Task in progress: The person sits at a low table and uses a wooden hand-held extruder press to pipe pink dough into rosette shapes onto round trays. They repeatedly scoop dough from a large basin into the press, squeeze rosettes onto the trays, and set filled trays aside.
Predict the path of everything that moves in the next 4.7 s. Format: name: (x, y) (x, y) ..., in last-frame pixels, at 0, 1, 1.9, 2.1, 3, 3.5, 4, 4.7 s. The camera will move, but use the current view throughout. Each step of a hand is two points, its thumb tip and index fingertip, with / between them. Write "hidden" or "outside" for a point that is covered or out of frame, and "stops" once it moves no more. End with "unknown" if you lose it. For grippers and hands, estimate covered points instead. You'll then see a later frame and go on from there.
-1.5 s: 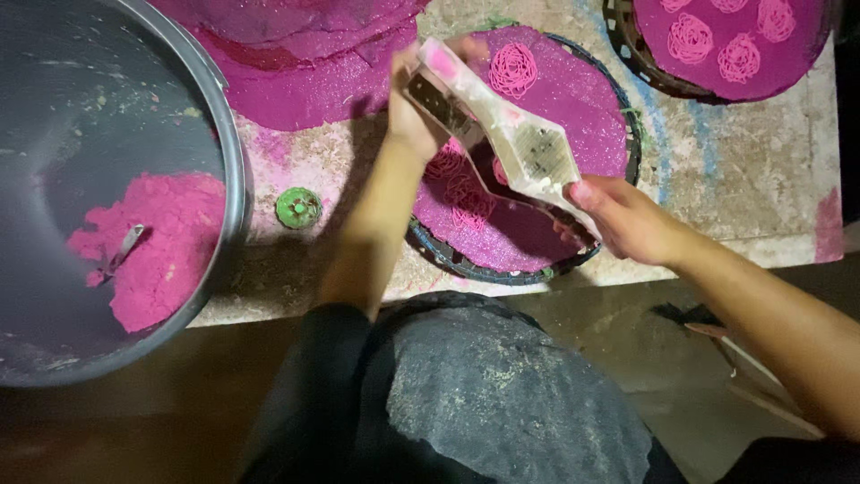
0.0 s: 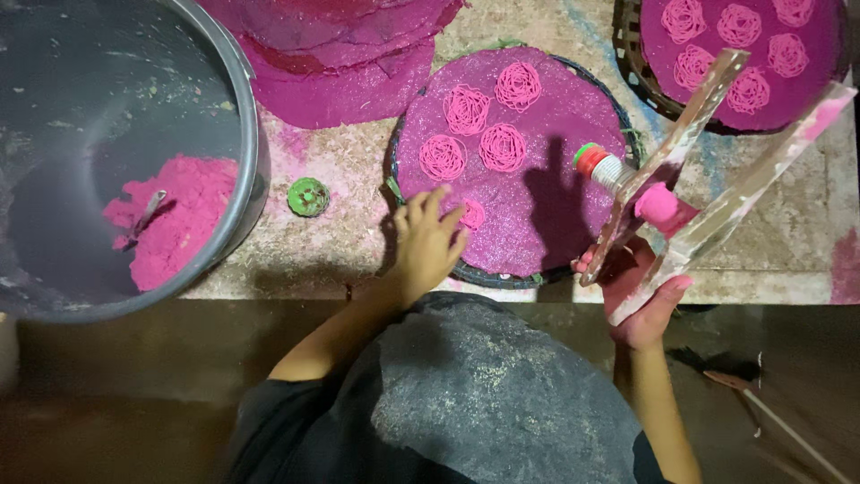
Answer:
wooden dough press: (672, 215) (541, 195) (505, 168) (488, 176) (540, 163) (569, 217) (565, 212) (569, 207)
left hand: (465, 232)/(462, 202) (318, 127)/(364, 100) (386, 86)/(411, 100) (373, 89)/(399, 100) (446, 173)/(450, 151) (450, 108)/(482, 137) (454, 105)/(480, 137) (513, 167)/(534, 179)
right hand: (694, 284)/(622, 235) (604, 223)/(546, 234) (545, 186)/(560, 222) (532, 194)/(549, 240) (583, 192)/(574, 227) (615, 242)/(602, 281) (604, 240)/(601, 269) (613, 240)/(617, 269)

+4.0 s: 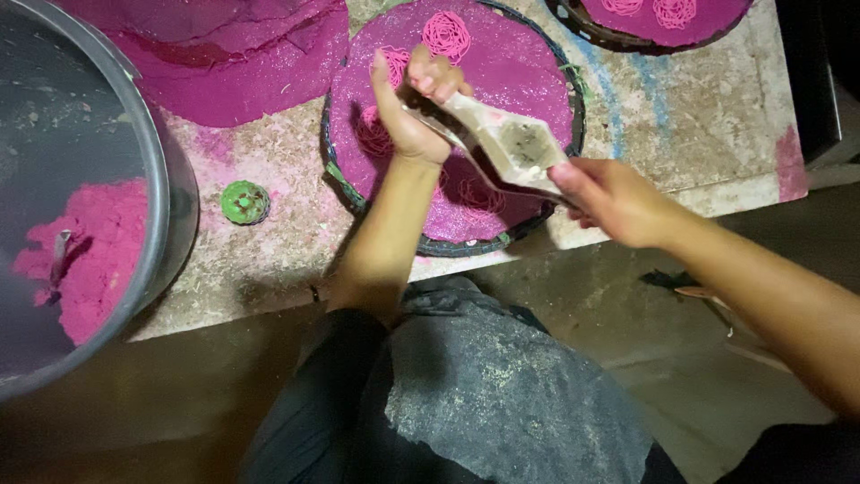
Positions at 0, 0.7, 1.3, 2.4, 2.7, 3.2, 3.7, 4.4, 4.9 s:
wooden dough press: (513, 151) (518, 146) (558, 128) (516, 100) (528, 70) (545, 47) (274, 186) outside outside
left hand: (375, 57)/(411, 88) (455, 118)/(479, 126) (455, 148)/(462, 123) (392, 11)/(424, 45) outside/(442, 11) (472, 84)/(464, 54) (308, 258)/(335, 209) outside (7, 308)/(6, 282)
right hand: (557, 171)/(560, 203) (566, 170)/(576, 199) (600, 160)/(592, 189) (559, 111)/(561, 139) (570, 95)/(577, 119) (578, 87)/(579, 111) (400, 214)/(388, 120) outside (503, 100)/(493, 81)

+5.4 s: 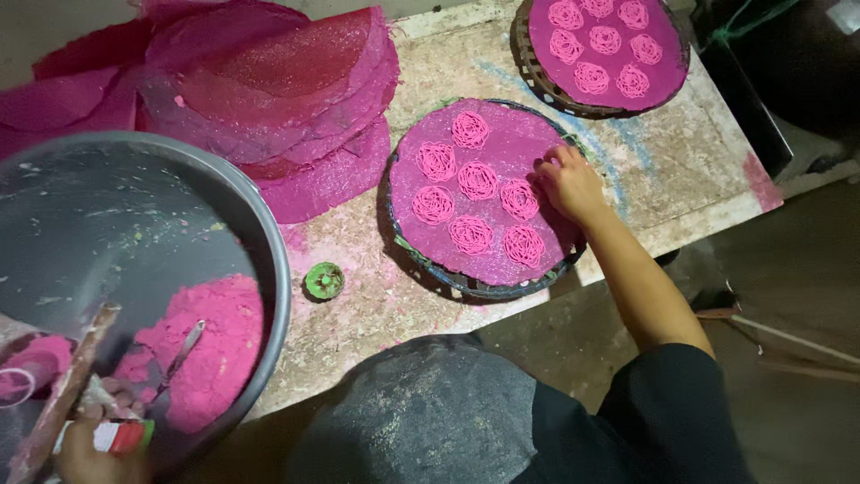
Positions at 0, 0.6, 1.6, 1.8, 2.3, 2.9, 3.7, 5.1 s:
wooden dough press: (47, 376) (27, 381) (25, 377) (26, 381) (39, 386) (23, 386) (24, 379) (79, 321)
long dough spatula: (181, 355) (181, 355) (181, 355) (181, 355) (176, 342) hidden hidden (14, 358)
lump of pink dough: (202, 350) (202, 350) (206, 310) (207, 331) (202, 311) (183, 322) (182, 320) outside
left hand: (98, 400)/(104, 376) (98, 410)/(92, 399) (68, 356)/(34, 360) (78, 357)/(49, 362) (91, 369)/(62, 372) (76, 367)/(41, 371) (76, 358)/(30, 365) (118, 330)/(67, 294)
right hand: (536, 177)/(533, 171) (487, 147)/(474, 144) (199, 330)/(198, 327) (220, 307)/(226, 302) (242, 314)/(219, 295) (202, 263)/(189, 260) (200, 260)/(207, 258) (124, 294)/(86, 301)

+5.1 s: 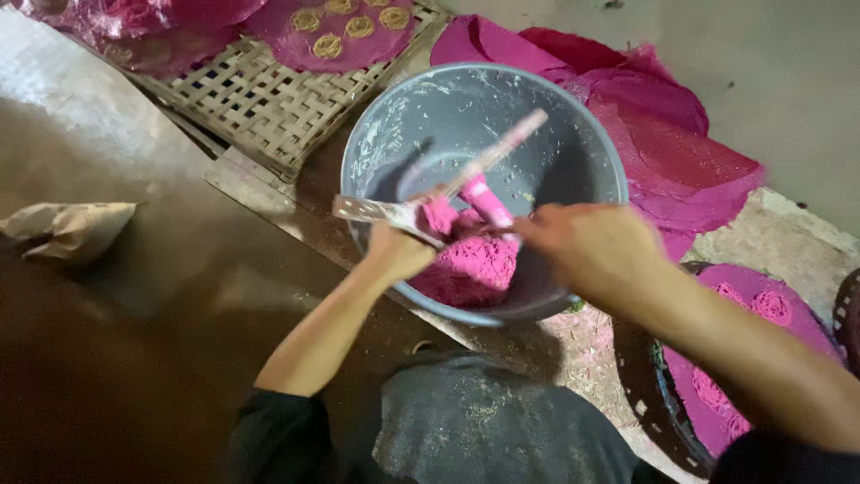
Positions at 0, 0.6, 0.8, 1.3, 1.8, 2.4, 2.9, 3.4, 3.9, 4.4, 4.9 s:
wooden dough press: (437, 208) (426, 191) (443, 201) (408, 170) (422, 175) (425, 202) (398, 165) (519, 230) (457, 262) (522, 280) outside
long dough spatula: (504, 231) (474, 201) (473, 214) (473, 254) (480, 244) (503, 220) (499, 196) (411, 256) stops
round tray with dark blue rim: (746, 356) (746, 356) (746, 356) (746, 356) (746, 356) (746, 356) (746, 356) (746, 356) (746, 356) (746, 356) (708, 379)
lump of pink dough: (468, 269) (468, 269) (468, 269) (456, 255) (469, 287) stops
left hand: (446, 233)/(448, 189) (443, 207)/(436, 162) (445, 225)/(433, 168) (416, 186)/(397, 141) (425, 188)/(395, 131) (435, 230)/(426, 178) (410, 191)/(401, 161) (473, 270)/(494, 244) (453, 272)/(460, 237) (491, 278)/(506, 240) (610, 409)/(591, 375)
right hand: (552, 245)/(518, 224) (523, 223)/(502, 200) (499, 233)/(482, 210) (490, 277)/(481, 244) (504, 262)/(493, 241) (553, 234)/(548, 224) (544, 230)/(537, 216) (621, 178)/(580, 122) (500, 276)/(482, 223) (565, 374)/(530, 314) outside

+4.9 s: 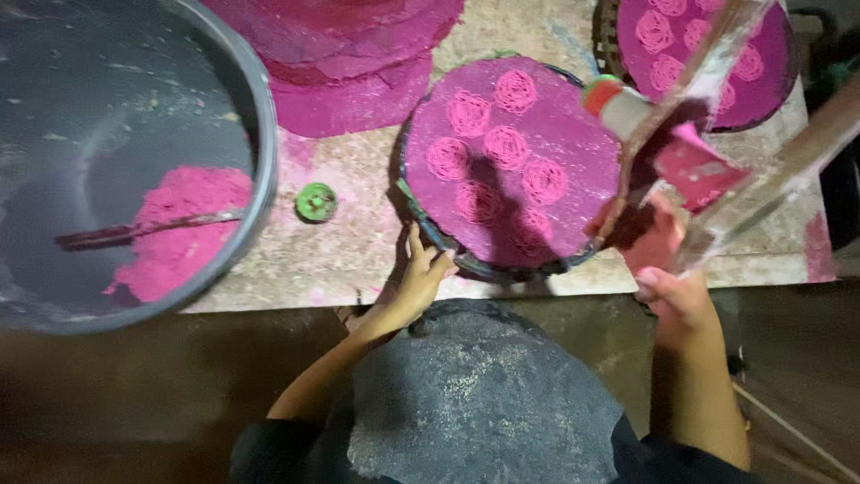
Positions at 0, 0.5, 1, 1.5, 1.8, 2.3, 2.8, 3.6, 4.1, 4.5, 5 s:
wooden dough press: (692, 168) (682, 187) (607, 250) (606, 223) (615, 229) (615, 220) (612, 199) (697, 205) (647, 177) (641, 166) (640, 151)
left hand: (450, 249)/(426, 229) (390, 150)/(392, 116) (501, 142)/(570, 104) (514, 119)/(536, 121) (521, 126)/(540, 133) (525, 118)/(543, 125) (533, 168)/(550, 190) (556, 220)/(579, 190) (547, 58)/(580, 78) (538, 61)/(560, 79) (541, 46)/(568, 68)
right hand: (641, 279)/(629, 204) (662, 283)/(640, 227) (671, 283)/(598, 298) (656, 248)/(621, 287) (664, 252)/(637, 293) (656, 247)/(644, 284) (664, 237)/(629, 250) (758, 251)/(678, 254) (693, 197)/(659, 243) (682, 182)/(667, 232) (683, 174)/(674, 219)

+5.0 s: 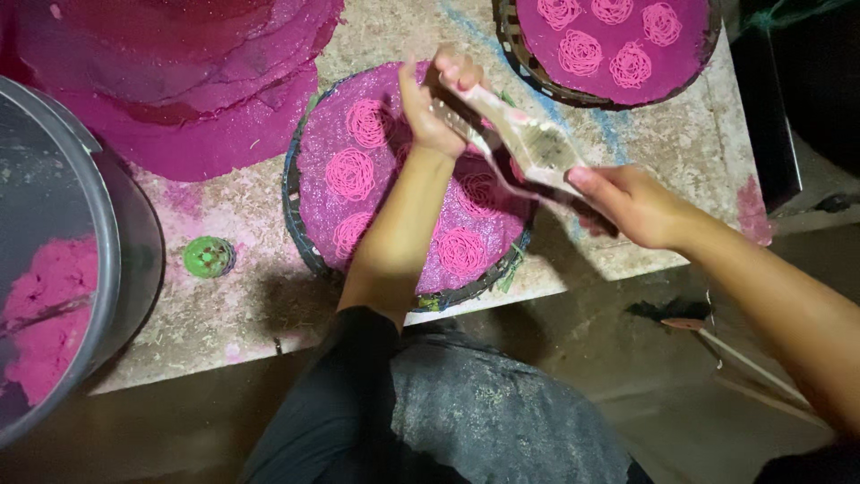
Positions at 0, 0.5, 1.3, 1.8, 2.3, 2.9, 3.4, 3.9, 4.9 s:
wooden dough press: (529, 151) (519, 140) (603, 225) (648, 222) (644, 228) (643, 209) (641, 222) (480, 230) (381, 191)
round pink mesh sheet: hidden hidden (177, 42) (180, 13) outside outside (414, 165) stops
left hand: (402, 45)/(436, 67) (471, 115)/(482, 119) (266, 199)/(259, 175) (237, 81)/(234, 70) outside (358, 6)/outside (487, 233)/(494, 224) (333, 134)/(409, 98) (219, 126)/(265, 141)
right hand: (576, 172)/(580, 215) (563, 165)/(557, 190) (604, 256)/(638, 256) (645, 249)/(622, 251) (637, 266)/(617, 262) (640, 249)/(618, 243) (639, 264)/(618, 247) (547, 249)/(514, 257) (425, 205)/(443, 219)

